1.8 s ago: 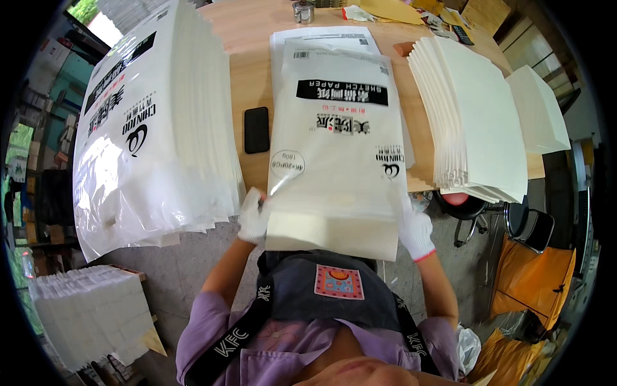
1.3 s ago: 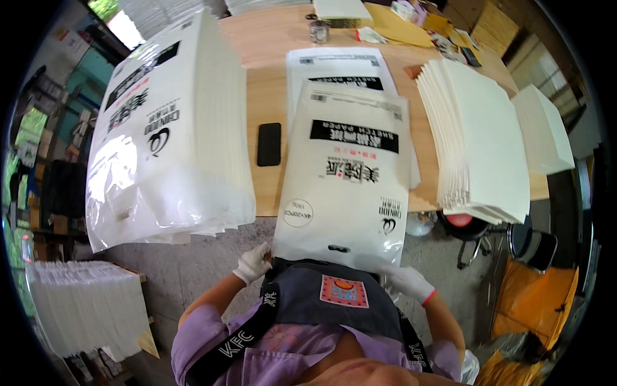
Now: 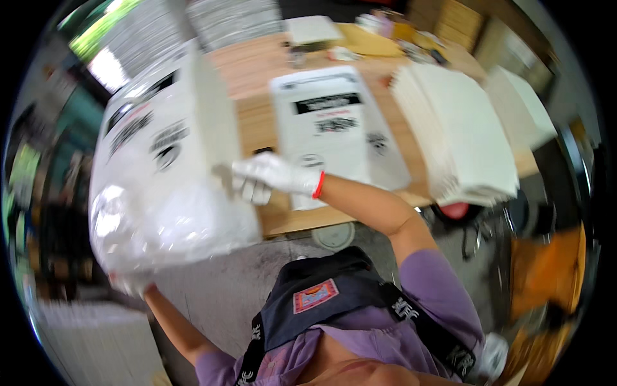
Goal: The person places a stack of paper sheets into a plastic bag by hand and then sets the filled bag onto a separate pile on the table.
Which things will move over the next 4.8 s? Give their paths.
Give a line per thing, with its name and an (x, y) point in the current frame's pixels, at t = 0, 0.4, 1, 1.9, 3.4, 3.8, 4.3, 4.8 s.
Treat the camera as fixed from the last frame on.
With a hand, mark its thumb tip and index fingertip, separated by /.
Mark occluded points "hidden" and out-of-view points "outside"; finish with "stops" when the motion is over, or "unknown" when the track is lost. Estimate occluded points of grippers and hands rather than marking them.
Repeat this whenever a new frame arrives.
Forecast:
printed plastic sketch-paper bag: (335, 130) (335, 130) (335, 130) (335, 130) (345, 102) (346, 98) (323, 125) (340, 146)
stack of cream paper sheets: (468, 125) (468, 125) (441, 154) (445, 161) (380, 198) (379, 193) (343, 210) (344, 206)
left hand: (118, 270)/(115, 263) (284, 258)/(284, 256) (409, 161)/(412, 162) (437, 236)/(434, 205) (369, 183)/(380, 177) (394, 174)/(402, 174) (354, 186)/(357, 180) (283, 210)/(280, 209)
right hand: (239, 168)/(243, 193) (439, 186)/(447, 174) (423, 222)/(428, 212) (447, 193)/(448, 190) (386, 183)/(392, 186) (373, 170)/(377, 165) (385, 166)/(386, 152) (407, 203)/(408, 205)

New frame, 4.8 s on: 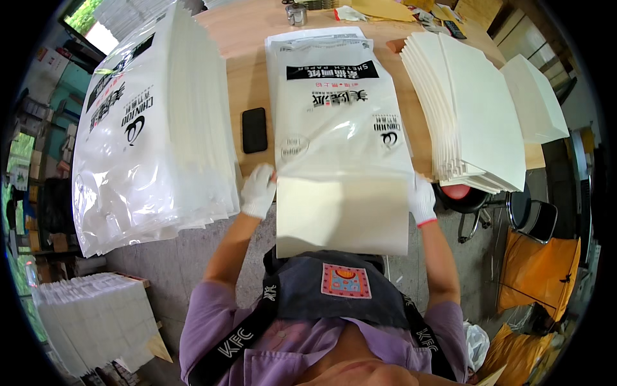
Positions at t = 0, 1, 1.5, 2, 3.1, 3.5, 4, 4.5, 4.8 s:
printed plastic sketch-paper bag: (339, 111) (289, 139) (116, 130) (118, 103) stops
stack of cream paper sheets: (341, 174) (289, 138) hidden hidden hidden hidden hidden hidden hidden
stack of cream paper sheets: (482, 108) (482, 108) (482, 108) (482, 108) (416, 150) (431, 157) (409, 163) (476, 134) (463, 129)
left hand: (273, 177)/(270, 175) (223, 202)/(221, 182) (77, 228)/(75, 220) (269, 225)/(271, 226) (370, 138)/(374, 128) (402, 211)/(399, 178) (358, 204)/(360, 174) (407, 141)/(406, 124) (432, 125)/(435, 124)
right hand: (408, 180)/(410, 182) (344, 188)/(339, 178) (156, 116)/(177, 135) (431, 152)/(445, 139) (462, 183)/(458, 170) (435, 177)/(444, 170) (437, 193)/(437, 179) (540, 154)/(537, 138) (560, 181)/(561, 176)

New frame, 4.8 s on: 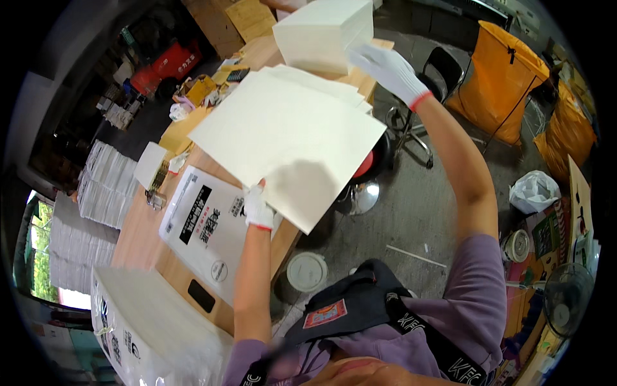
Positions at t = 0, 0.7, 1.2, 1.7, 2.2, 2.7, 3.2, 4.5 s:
stack of cream paper sheets: (289, 145) (289, 156) (287, 114) outside (329, 22) (321, 17) stops
stack of cream paper sheets: (290, 117) (290, 117) (290, 117) (290, 117) (290, 117) (290, 117) (273, 124) (294, 154)
left hand: (261, 182)/(266, 175) (243, 172)/(250, 168) (239, 153)/(226, 143) outside (254, 167)/(237, 162) (263, 219)/(254, 214) (286, 255)/(284, 244) (274, 211)/(293, 195)
right hand: (355, 62)/(358, 54) (333, 170)/(333, 162) (360, 154)/(357, 142) (373, 7)/(369, 3) (348, 40)/(349, 35) (342, 82)/(335, 79) (311, 180)/(299, 162) (361, 116)/(367, 111)

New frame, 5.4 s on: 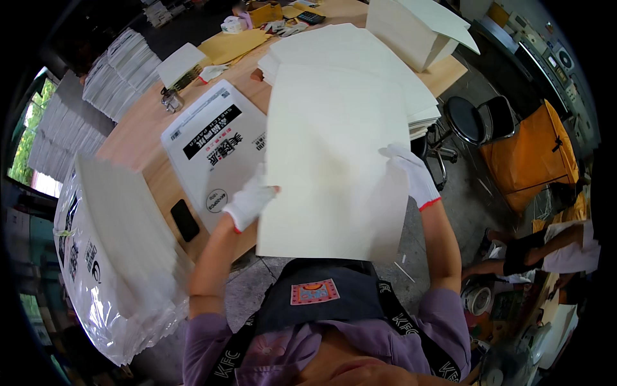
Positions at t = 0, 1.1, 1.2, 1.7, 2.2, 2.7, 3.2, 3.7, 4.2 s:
printed plastic sketch-paper bag: (222, 154) (221, 160) (222, 157) (231, 159) (219, 158) (222, 171) (240, 194) (253, 216) (254, 205)
stack of cream paper sheets: (335, 164) (307, 197) (311, 204) (357, 182) (313, 193) (295, 189) (270, 212) (262, 216) (260, 202)
left hand: (278, 190)/(269, 165) (233, 169)/(233, 166) (226, 162)/(226, 158) (275, 182)/(274, 176) (205, 136)/(210, 127) (300, 198)/(306, 186) (260, 254)/(255, 247) (248, 304)/(244, 302) (240, 284)/(240, 279)
right hand: (397, 157)/(388, 146) (330, 220)/(338, 215) (330, 221)/(339, 216) (364, 210)/(367, 205) (326, 210)/(338, 205) (282, 199)/(282, 190) (338, 209)/(323, 187) (354, 248)/(337, 239) (329, 221)/(325, 216)

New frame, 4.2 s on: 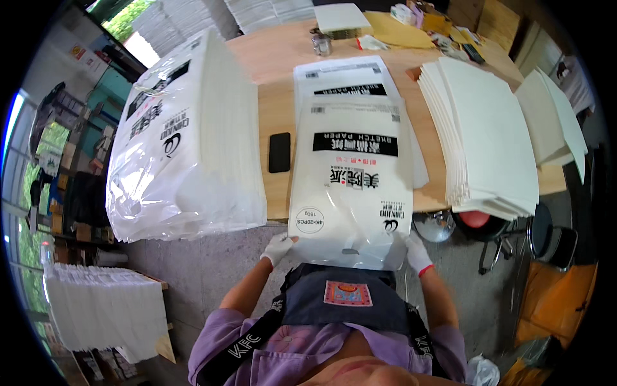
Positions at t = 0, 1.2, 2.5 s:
printed plastic sketch-paper bag: (353, 180) (163, 116) (163, 116)
stack of cream paper sheets: (492, 133) (492, 133) (430, 196)
left hand: (291, 237)/(292, 232) (197, 242)/(194, 242) (381, 168)/(385, 171)
right hand: (403, 237)/(401, 231) (328, 175)/(332, 171) (487, 229)/(488, 213)

